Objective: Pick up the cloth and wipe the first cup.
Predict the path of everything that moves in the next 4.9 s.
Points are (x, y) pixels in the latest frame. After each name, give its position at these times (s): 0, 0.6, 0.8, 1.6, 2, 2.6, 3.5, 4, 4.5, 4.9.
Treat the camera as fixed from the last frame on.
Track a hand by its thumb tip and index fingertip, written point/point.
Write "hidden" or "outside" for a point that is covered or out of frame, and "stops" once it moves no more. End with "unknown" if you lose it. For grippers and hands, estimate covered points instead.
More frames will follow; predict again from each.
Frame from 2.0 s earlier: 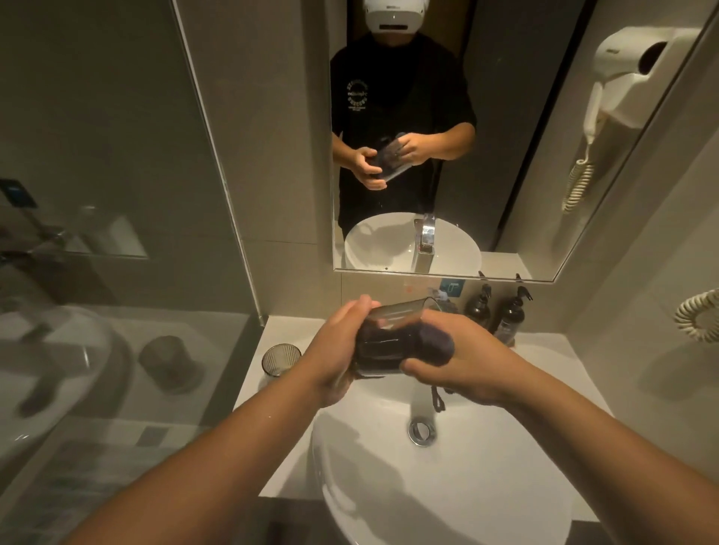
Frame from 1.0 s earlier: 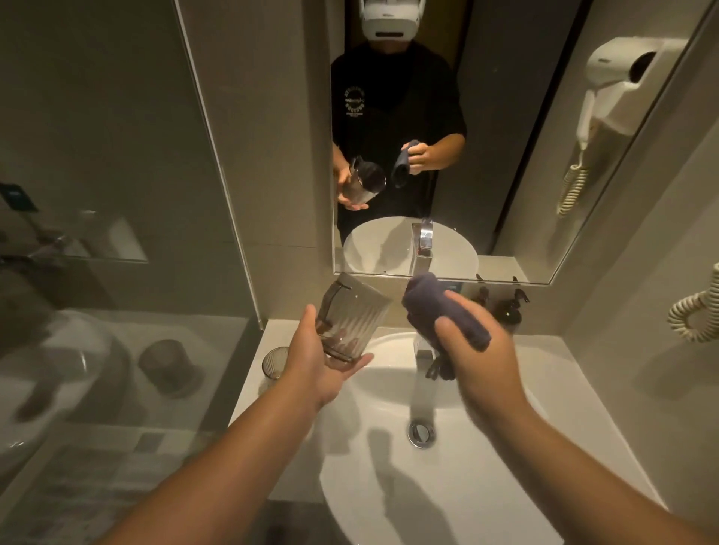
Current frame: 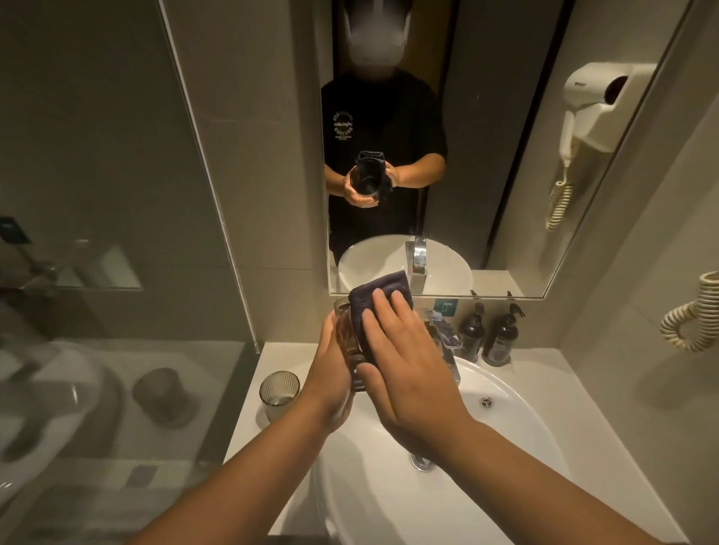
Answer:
smoky glass mug with handle: (353, 343) (372, 330) (376, 331) (387, 331) (377, 332) (367, 329) (370, 333) (376, 313) (383, 349) (384, 344)
dark purple cloth: (379, 306) (405, 328) (409, 321) (426, 324) (405, 304) (388, 291) (391, 290) (414, 313) (405, 311) (407, 304)
left hand: (355, 313)/(368, 302) (352, 301)/(380, 309) (317, 303)/(366, 315) (347, 301)/(360, 306) (341, 281)/(395, 288) (346, 274)/(382, 282) (347, 275)/(384, 288) (334, 270)/(384, 286) (374, 305)/(392, 317) (362, 304)/(391, 321)
right hand: (364, 351)/(366, 305) (409, 315)/(411, 277) (412, 318)/(419, 275) (430, 320)/(432, 277) (408, 330)/(408, 276) (389, 322)/(388, 274) (388, 314)/(388, 264) (408, 351)/(415, 288) (422, 331)/(394, 282) (424, 317)/(396, 277)

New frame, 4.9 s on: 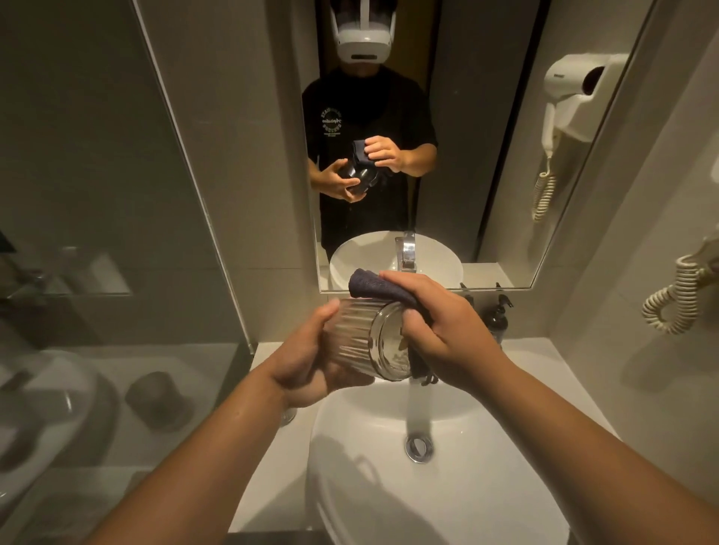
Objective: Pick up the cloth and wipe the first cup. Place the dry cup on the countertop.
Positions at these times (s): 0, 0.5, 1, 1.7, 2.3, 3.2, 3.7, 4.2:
smoky glass mug with handle: (371, 337) (364, 325) (349, 305) (362, 439) outside (251, 429) (279, 325) (289, 337)
dark purple cloth: (389, 297) (385, 288) (398, 324) (441, 505) outside stops
left hand: (347, 299)/(378, 315) (334, 297)/(367, 300) (309, 290)/(344, 291) (365, 430)/(362, 381) outside/(357, 499) (258, 456)/(223, 387) (279, 340)/(256, 307) (288, 350)/(269, 320)
right hand: (406, 308)/(378, 271) (413, 341)/(386, 279) (430, 369)/(389, 323) (459, 532)/(436, 492) outside/(430, 519) (271, 420)/(272, 407) (287, 322)/(291, 313) (302, 333)/(306, 329)

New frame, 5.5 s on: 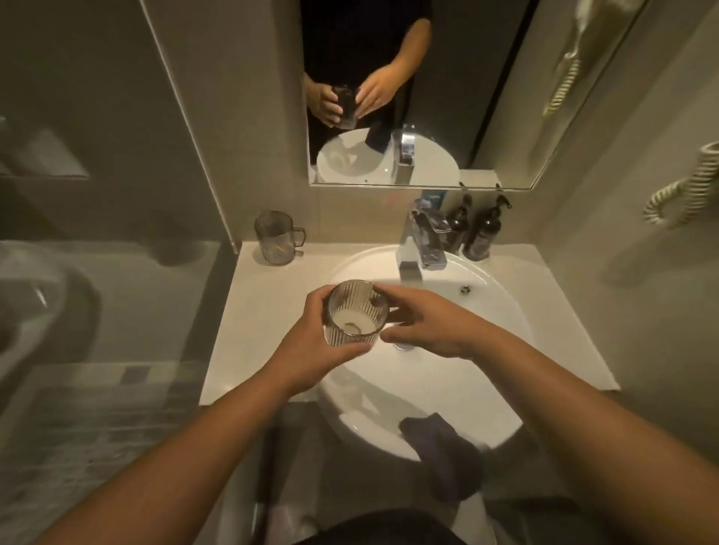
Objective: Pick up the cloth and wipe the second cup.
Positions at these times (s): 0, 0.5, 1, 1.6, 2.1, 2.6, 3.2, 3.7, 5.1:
ribbed glass tumbler: (355, 314) (379, 412) (360, 452) (371, 336) (352, 307) (339, 296) (400, 263) (418, 257) (451, 218)
dark purple cloth: (443, 453) (430, 447) (451, 438) (431, 313) (396, 302) (368, 296) (437, 280) (457, 264) (497, 231)
left hand: (369, 345)/(341, 286) (414, 440)/(359, 383) (395, 490)/(338, 425) (407, 367)/(372, 292) (368, 348)/(353, 271) (354, 315)/(348, 256) (363, 232)/(402, 248) (392, 214)/(412, 227) (433, 166)/(448, 182)
right hand: (377, 334)/(358, 288) (444, 533)/(430, 447) (468, 438)/(456, 430) (455, 303)/(441, 295) (414, 304)/(396, 297) (378, 323)/(366, 296) (420, 293)/(407, 268) (426, 279)/(424, 248) (454, 244)/(450, 209)

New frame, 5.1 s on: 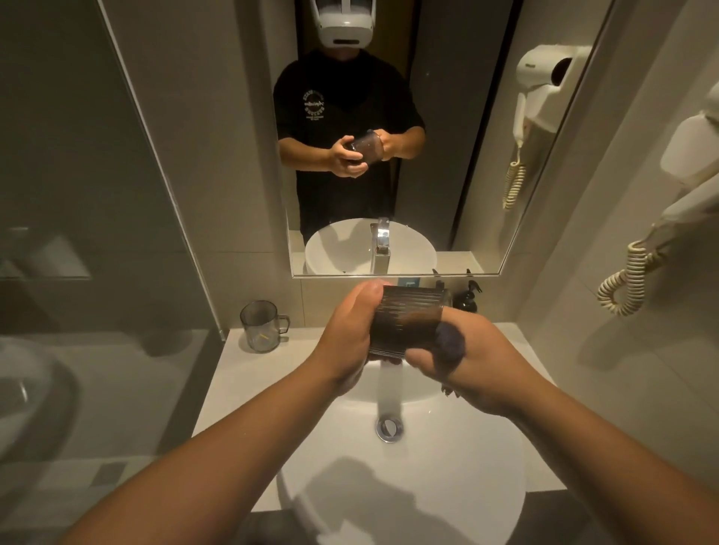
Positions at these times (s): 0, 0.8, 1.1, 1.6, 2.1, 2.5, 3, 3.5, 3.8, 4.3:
ribbed glass tumbler: (404, 323) (412, 320) (403, 321) (413, 327) (410, 327) (407, 329) (419, 334) (413, 338) (412, 374) (400, 326)
dark purple cloth: (438, 340) (447, 325) (438, 330) (446, 330) (442, 335) (443, 338) (451, 339) (455, 343) (442, 336) (429, 314)
left hand: (381, 280)/(400, 289) (382, 281)/(400, 284) (385, 279)/(405, 288) (388, 299)/(399, 288) (386, 289)/(403, 294) (382, 279)/(408, 291) (390, 309)/(402, 297) (406, 341)/(406, 316) (437, 326)/(440, 345) (374, 294)/(424, 313)
right hand: (402, 352)/(395, 320) (408, 341)/(401, 313) (408, 343)/(402, 319) (411, 330)/(394, 307) (407, 347)/(399, 318) (412, 348)/(404, 326) (421, 324)/(399, 311) (428, 326)/(407, 321) (417, 351)/(407, 347) (408, 356)/(415, 305)

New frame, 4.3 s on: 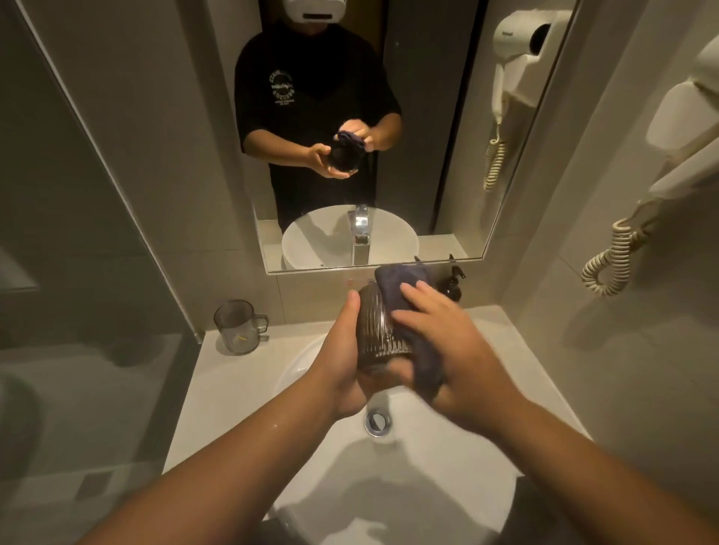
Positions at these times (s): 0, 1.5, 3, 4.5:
dark purple cloth: (410, 315) (408, 309) (423, 299) (449, 341)
left hand: (351, 293)/(405, 309) (342, 277)/(401, 297) (336, 257)/(379, 274) (341, 274)/(379, 293)
right hand: (389, 364)/(394, 306) (413, 312)/(408, 263) (421, 310)/(437, 254) (465, 318)/(445, 301)

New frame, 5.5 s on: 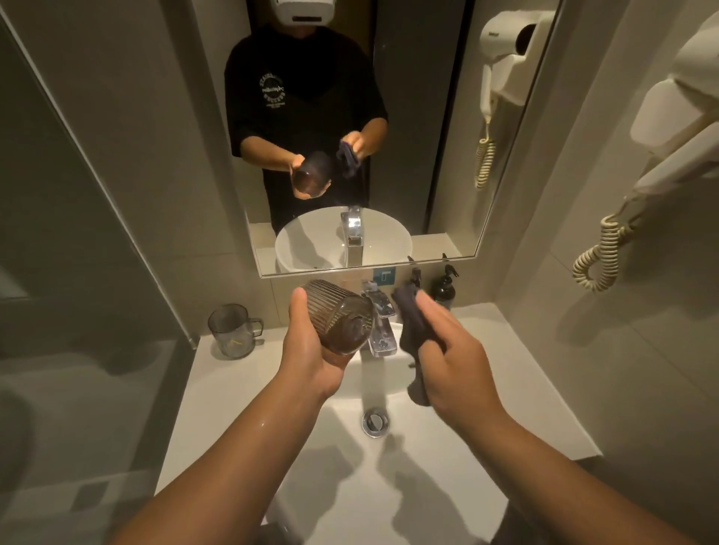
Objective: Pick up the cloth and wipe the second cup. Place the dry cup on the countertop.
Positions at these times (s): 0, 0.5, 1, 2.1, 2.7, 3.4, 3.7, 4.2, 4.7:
ribbed glass tumbler: (338, 317) (330, 327) (325, 435) outside (263, 341) (288, 312) (293, 317) (297, 319) (294, 309)
dark purple cloth: (412, 329) (344, 348) (423, 484) outside hidden hidden hidden hidden hidden
left hand: (305, 288)/(337, 298) (300, 302)/(338, 318) (332, 405)/(307, 387) outside/(269, 519) (272, 366)/(255, 319) (291, 323)/(284, 306) (293, 332)/(287, 312) (294, 333)/(279, 320) (230, 333)/(223, 330)
right hand: (426, 340)/(401, 293) (371, 411)/(338, 362) (443, 505)/(412, 477) outside/(308, 515) (259, 371)/(267, 319) (293, 327)/(296, 304) (299, 332)/(298, 310) (307, 330)/(313, 316) (254, 313)/(255, 302)

